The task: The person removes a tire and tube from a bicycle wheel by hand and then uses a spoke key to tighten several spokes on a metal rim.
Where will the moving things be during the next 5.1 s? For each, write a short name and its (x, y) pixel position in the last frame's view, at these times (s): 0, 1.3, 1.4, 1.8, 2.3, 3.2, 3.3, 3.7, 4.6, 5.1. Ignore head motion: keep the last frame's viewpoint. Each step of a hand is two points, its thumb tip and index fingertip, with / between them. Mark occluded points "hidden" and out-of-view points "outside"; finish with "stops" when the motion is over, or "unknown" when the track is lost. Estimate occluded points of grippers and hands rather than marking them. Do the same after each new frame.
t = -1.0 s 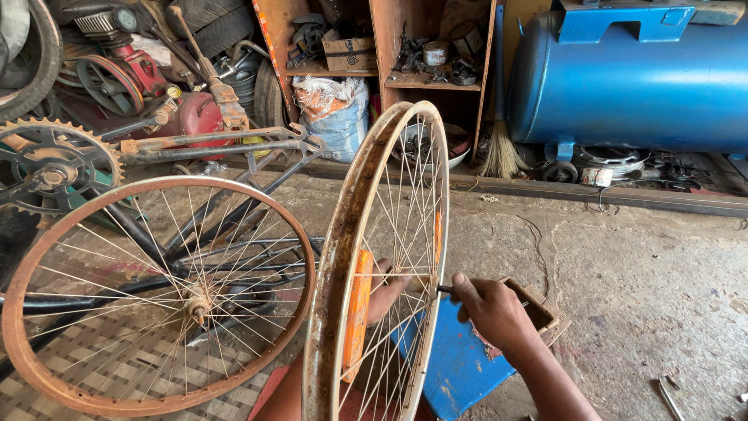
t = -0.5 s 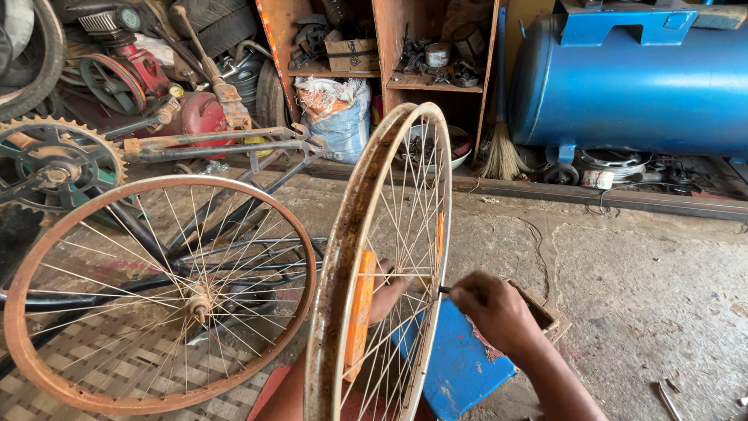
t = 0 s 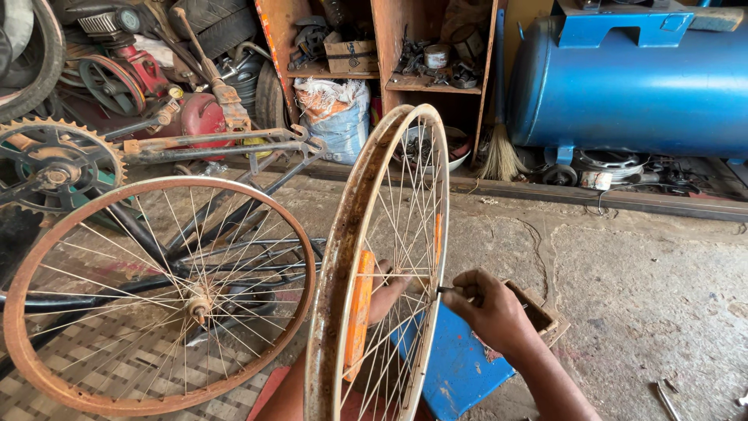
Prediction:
left hand: (416, 270)/(384, 241) (416, 266)/(374, 231) (419, 264)/(380, 228) (418, 263)/(373, 225) (416, 267)/(372, 231) (416, 263)/(372, 231) (415, 266)/(370, 233) (419, 265)/(372, 230) (422, 266)/(388, 232) (433, 263)/(389, 218)
right hand: (447, 288)/(454, 292) (457, 286)/(459, 303) (451, 288)/(454, 292) (452, 286)/(453, 290) (459, 284)/(459, 296) (455, 291)/(451, 289) (460, 286)/(456, 296) (461, 286)/(460, 304) (464, 291)/(460, 294) (469, 304)/(466, 305)

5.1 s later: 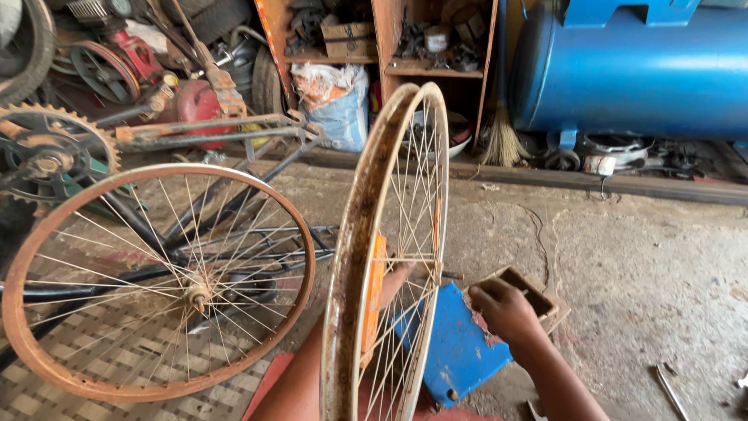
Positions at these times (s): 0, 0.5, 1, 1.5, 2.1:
silver bicycle wheel with orange reflectors: (390, 258) (388, 263) (388, 265) (434, 259) (445, 284)
left hand: (433, 248)/(388, 204) (425, 251)/(389, 216) (416, 258)/(394, 233) (426, 255)/(391, 245) (412, 253)/(420, 266)
right hand: (469, 289)/(467, 291) (470, 405)/(481, 405) (470, 409)/(481, 416) (531, 269)/(525, 283) (294, 52)/(324, 75)

